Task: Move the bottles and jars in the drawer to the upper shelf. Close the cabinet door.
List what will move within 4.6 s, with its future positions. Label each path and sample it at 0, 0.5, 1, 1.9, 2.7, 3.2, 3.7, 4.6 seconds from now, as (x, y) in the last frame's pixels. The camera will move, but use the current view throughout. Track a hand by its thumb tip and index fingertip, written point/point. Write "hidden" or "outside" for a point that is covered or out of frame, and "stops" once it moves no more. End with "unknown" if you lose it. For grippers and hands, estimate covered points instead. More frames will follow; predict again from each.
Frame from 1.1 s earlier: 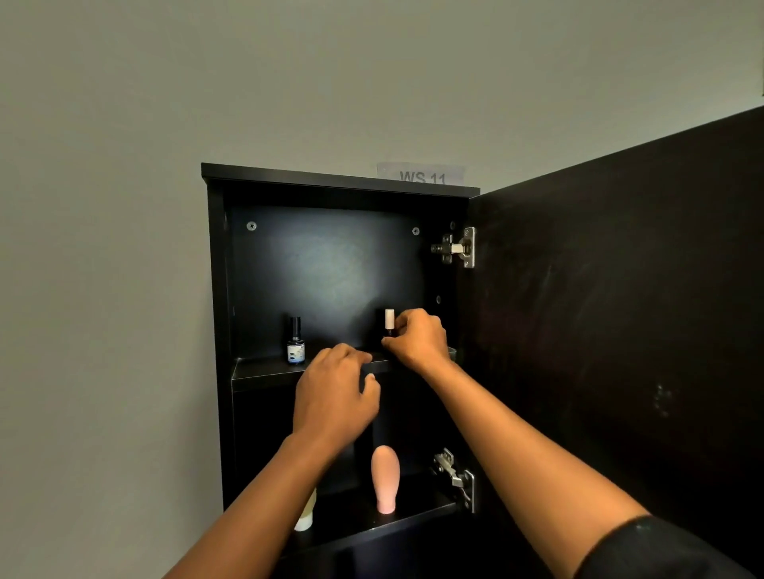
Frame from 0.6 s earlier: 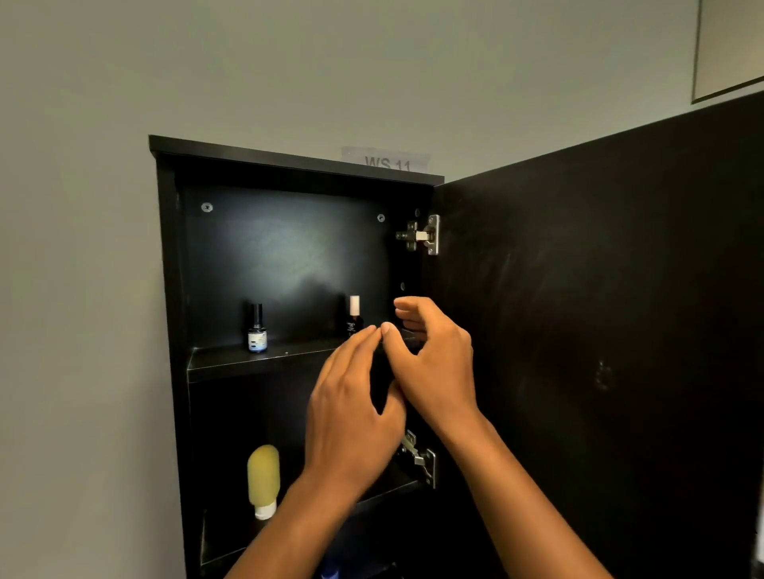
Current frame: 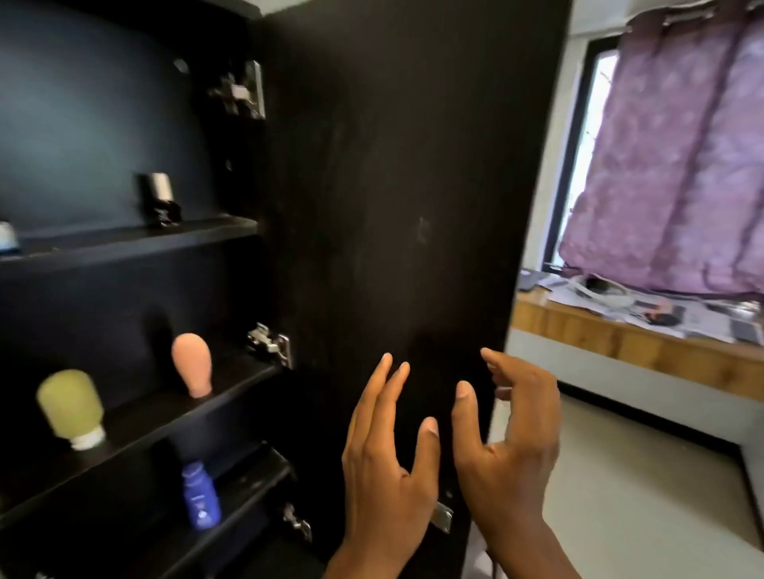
black cabinet door with mirror: (392, 269) (398, 295) (395, 325) (225, 397) (172, 348) (175, 325) stops
left hand: (433, 419)/(408, 360) (491, 477)/(465, 418) (494, 482)/(453, 439) outside outside outside outside outside
right hand: (466, 388)/(483, 357) (503, 400)/(463, 425) (482, 417)/(463, 447) (218, 573)/outside (58, 549)/outside (11, 516)/(18, 569) (14, 506)/(24, 547) (19, 505)/(44, 523)

